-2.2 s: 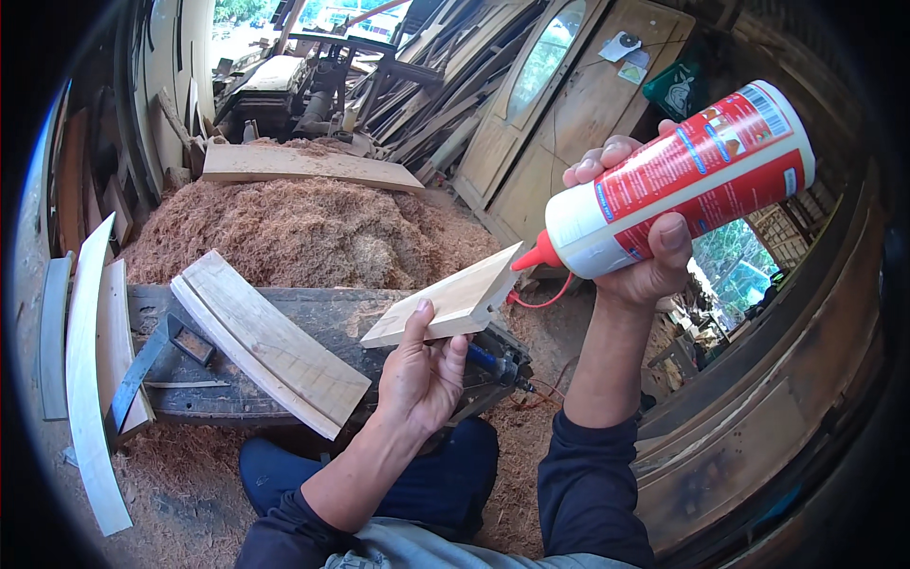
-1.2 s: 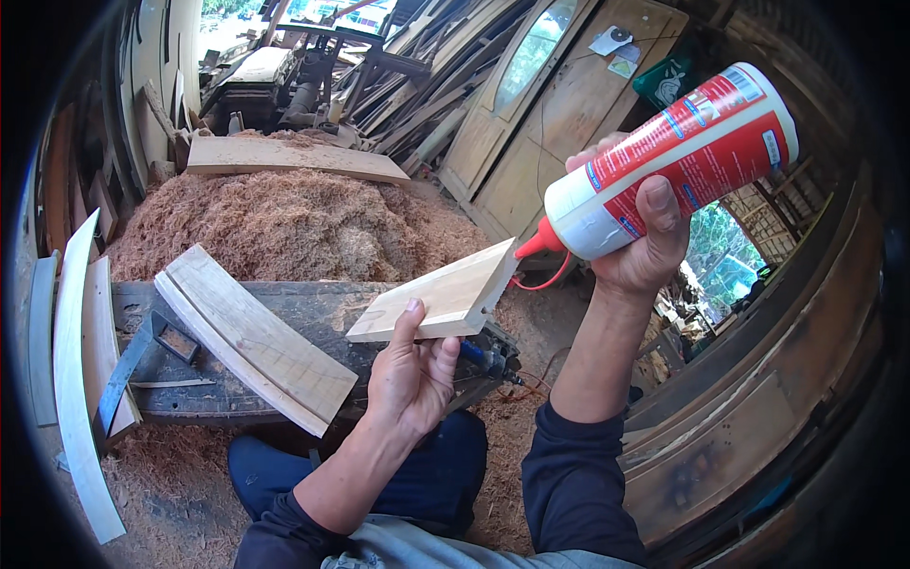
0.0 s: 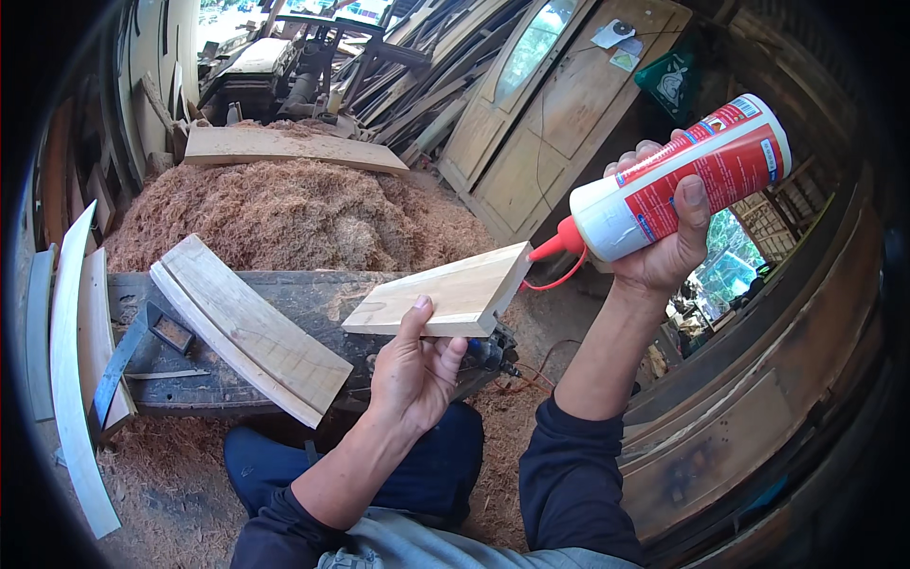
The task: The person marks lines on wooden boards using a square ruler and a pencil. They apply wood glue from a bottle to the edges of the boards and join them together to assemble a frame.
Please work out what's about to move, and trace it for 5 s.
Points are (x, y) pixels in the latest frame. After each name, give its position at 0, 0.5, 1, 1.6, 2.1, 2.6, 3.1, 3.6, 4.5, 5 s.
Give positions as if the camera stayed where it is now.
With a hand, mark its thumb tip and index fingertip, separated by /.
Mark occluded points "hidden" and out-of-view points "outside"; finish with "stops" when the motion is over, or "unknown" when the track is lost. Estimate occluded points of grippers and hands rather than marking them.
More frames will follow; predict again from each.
red and white glue bottle: (674, 182) (677, 193) (681, 200) (685, 223) (686, 257) (685, 267) (683, 288) (687, 297) (694, 265) (701, 303)
pale grooved wooden board: (444, 296) (443, 296) (447, 300) (448, 306) stops
left hand: (421, 297)/(437, 298) (421, 298)/(440, 297) (425, 302)/(443, 301) (426, 307)/(445, 306) (429, 307)/(451, 307) (432, 307)/(453, 309) (436, 307)/(458, 309) (440, 309)/(462, 311) (440, 313)/(459, 316) (447, 320)/(456, 315)
right hand: (693, 187)/(673, 134) (702, 196)/(682, 147) (707, 205)/(688, 154) (718, 236)/(701, 170) (732, 297)/(712, 186) (734, 315)/(709, 200) (741, 343)/(716, 212) (743, 360)/(719, 222) (726, 280)/(717, 213) (738, 306)/(705, 265)

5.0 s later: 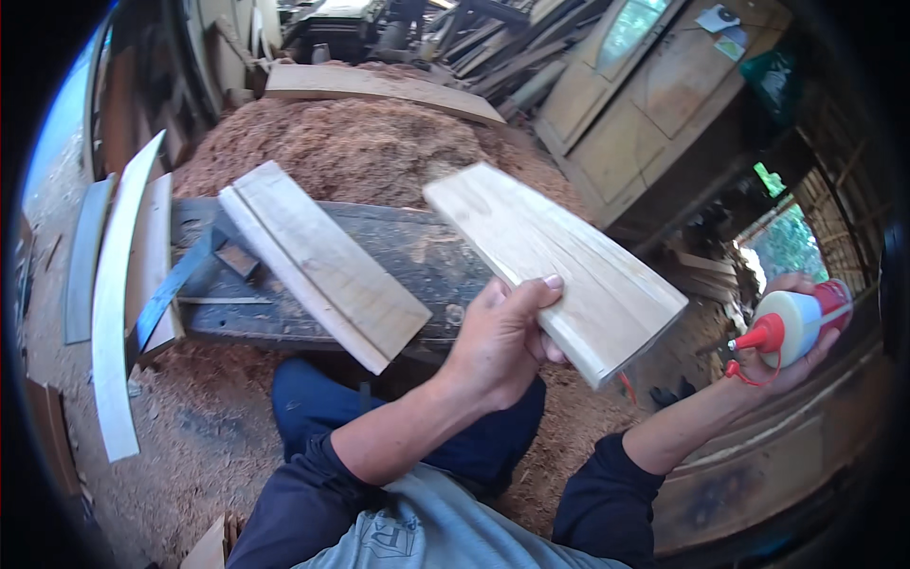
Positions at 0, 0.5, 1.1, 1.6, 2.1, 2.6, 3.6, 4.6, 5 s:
red and white glue bottle: (796, 320) (498, 253) (526, 237) (516, 215) (517, 214) (518, 211) (499, 228) stops
pale grooved wooden board: (555, 267) (232, 174) (233, 155) (230, 158) (213, 171) (242, 143) (583, 204) (667, 296) (653, 270)
left hand: (550, 279)/(556, 275) (259, 269)/(251, 207) (272, 264)/(259, 204) (242, 247)/(244, 186) (244, 254)/(235, 202) (286, 270)/(266, 200) (393, 349)/(402, 276) (366, 349)/(426, 289) (373, 368)/(423, 318)
right hand: (828, 334)/(808, 280) (533, 231)/(482, 229) (531, 226)/(503, 217) (535, 216)/(513, 204) (540, 214)/(508, 203) (542, 219)/(505, 203) (423, 321)/(508, 252) (505, 351)/(568, 269) (487, 343)/(550, 264)

